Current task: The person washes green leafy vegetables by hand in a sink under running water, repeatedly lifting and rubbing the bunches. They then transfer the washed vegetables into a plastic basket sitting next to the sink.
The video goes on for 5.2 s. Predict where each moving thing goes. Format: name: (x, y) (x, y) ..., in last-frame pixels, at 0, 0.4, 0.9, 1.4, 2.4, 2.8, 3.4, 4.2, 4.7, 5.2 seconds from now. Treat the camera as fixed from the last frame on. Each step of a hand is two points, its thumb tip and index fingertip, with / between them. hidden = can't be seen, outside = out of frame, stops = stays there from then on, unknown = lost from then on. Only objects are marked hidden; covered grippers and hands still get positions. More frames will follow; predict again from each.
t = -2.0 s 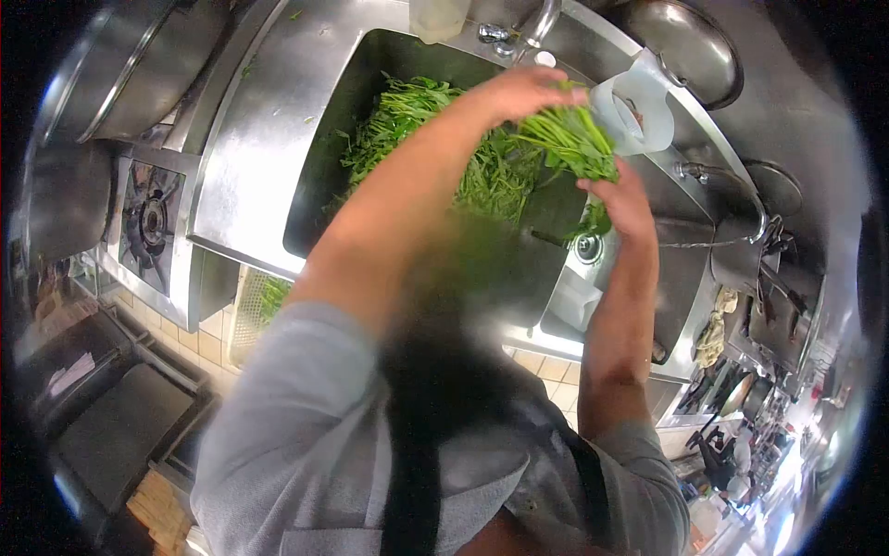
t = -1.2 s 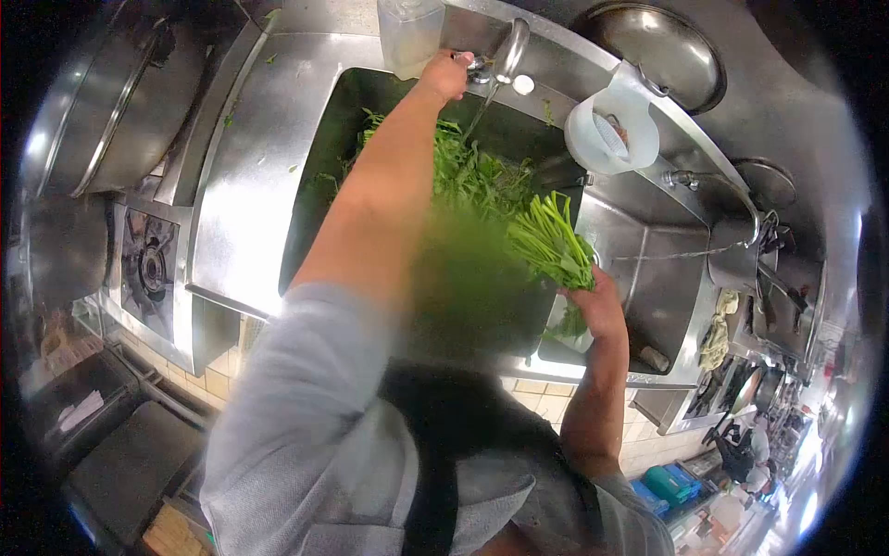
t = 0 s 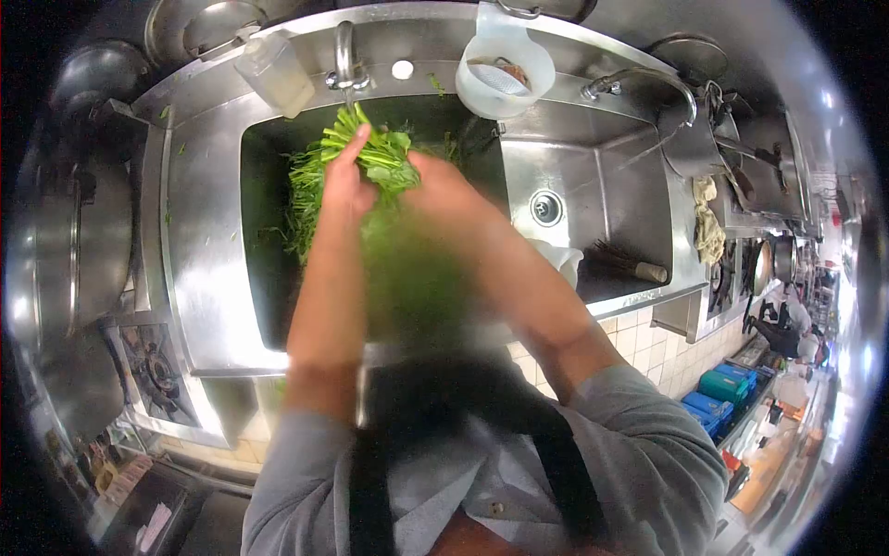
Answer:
bunch of leafy greens: (372, 153) (357, 159) (352, 201) (359, 172) (301, 205) (293, 201) (307, 196) (321, 187) (301, 194) (313, 163)
bunch of leafy greens: hidden hidden hidden hidden (343, 128) (353, 172) (353, 177) (374, 167) (373, 141) (385, 150)
chrome faucet handle: (593, 90) (593, 90) (593, 91) (603, 92) (575, 99) stops
left hand: (359, 121)/(374, 122) (355, 129)/(356, 124) (352, 184)/(351, 163) (366, 157)/(363, 150) (307, 199)/(300, 191) (303, 186)/(297, 174) (324, 184)/(313, 176) (332, 175)/(328, 162) (306, 178)/(299, 172) (321, 147)/(318, 137)
right hand: (399, 192)/(401, 163) (646, 128)/(643, 119) (614, 82)/(609, 82) (621, 87)/(617, 87) (343, 107)/(339, 109) (302, 143)/(314, 143) (302, 153)/(313, 150) (325, 141)/(332, 139) (343, 92)/(341, 99) (338, 118)/(338, 118)

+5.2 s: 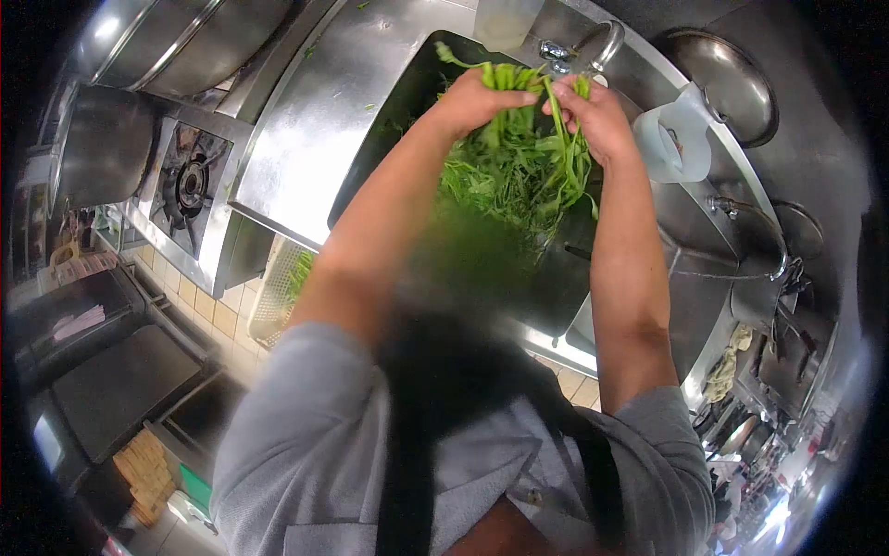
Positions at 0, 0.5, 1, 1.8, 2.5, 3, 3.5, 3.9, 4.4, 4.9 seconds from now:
bunch of leafy greens: (508, 100) (509, 85) (496, 99) (487, 125) (498, 120) (470, 124) (511, 89) (509, 96) (523, 118) (518, 123)
bunch of leafy greens: (572, 136) (574, 147) (566, 150) (590, 129) (580, 148) (588, 135) (586, 152) (568, 153) stops
left hand: (529, 93)/(525, 83) (537, 71)/(523, 67) (519, 79)/(511, 81) (508, 127)/(503, 113) (524, 121)/(522, 112) (495, 123)/(490, 114) (547, 85)/(543, 80) (544, 88)/(537, 91) (553, 120)/(547, 106) (537, 126)/(532, 116)
right hand: (556, 84)/(552, 83) (549, 102)/(551, 94) (583, 96)/(573, 99) (623, 74)/(613, 70) (560, 90)/(575, 82) (595, 67)/(594, 69) (557, 89)/(557, 93) (552, 96)/(556, 93) stops

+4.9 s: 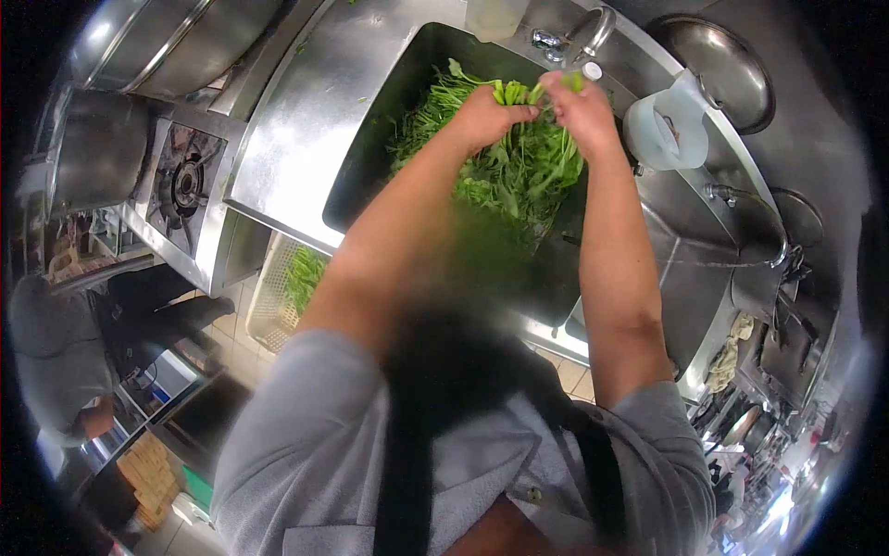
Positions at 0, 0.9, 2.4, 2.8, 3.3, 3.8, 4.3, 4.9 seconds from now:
bunch of leafy greens: (511, 111) (506, 93) (498, 109) (462, 98) (512, 93) (517, 111) (477, 98) (508, 75)
bunch of leafy greens: (563, 139) (569, 127) (553, 137) (575, 123) (565, 143) (561, 151) (596, 131) (566, 141)
left hand: (531, 114)/(525, 104) (530, 92)/(529, 77) (527, 112)/(520, 105) (489, 93)/(487, 86) (548, 87)/(545, 88) (532, 110)/(518, 101) (503, 95)/(500, 88) (548, 68)/(545, 68)
right hand: (544, 78)/(544, 77) (565, 65)/(554, 65) (537, 81)/(536, 86) (570, 67)/(564, 65) (553, 89)/(554, 94) (534, 95)/(538, 93) (589, 64)/(588, 67) (542, 83)/(544, 81)

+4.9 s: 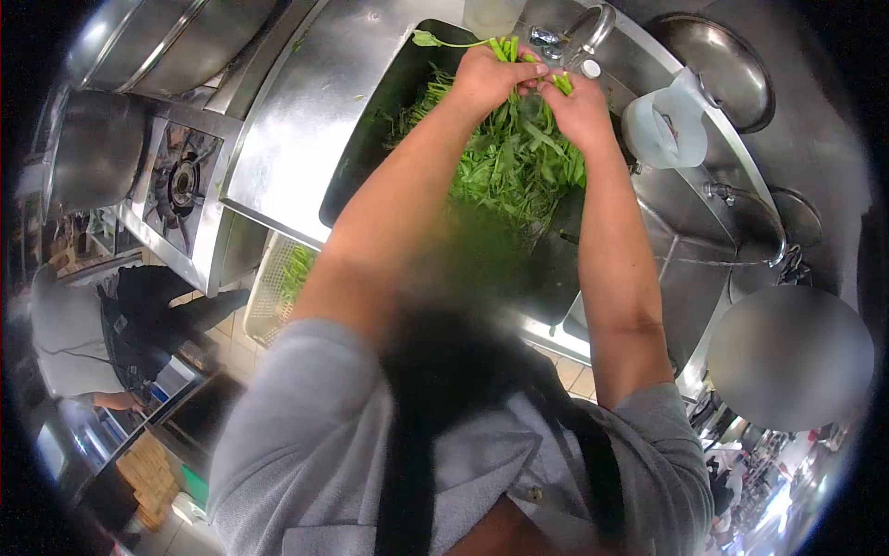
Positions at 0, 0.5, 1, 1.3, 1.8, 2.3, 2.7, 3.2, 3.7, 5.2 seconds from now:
bunch of leafy greens: (506, 72) (488, 81) (495, 85) (501, 81) (476, 88) (501, 90) (502, 85) (503, 92) (479, 98) (437, 125)
bunch of leafy greens: (564, 139) (582, 133) (568, 150) (567, 146) (581, 134) (553, 146) (561, 140) (552, 140) (589, 138) (581, 126)
left hand: (546, 65)/(543, 66) (518, 59)/(515, 61) (526, 70)/(524, 69) (538, 73)/(532, 68) (505, 69)/(502, 71) (533, 68)/(536, 68) (529, 66)/(533, 67) (533, 74)/(538, 76) (499, 75)/(502, 71) (464, 123)/(461, 121)
right hand: (540, 81)/(543, 78) (602, 74)/(593, 74) (543, 96)/(542, 91) (541, 95)/(540, 88) (605, 79)/(595, 77) (520, 89)/(526, 85) (535, 86)/(536, 85) (547, 79)/(539, 80) (580, 71)/(587, 74) (582, 63)/(580, 62)

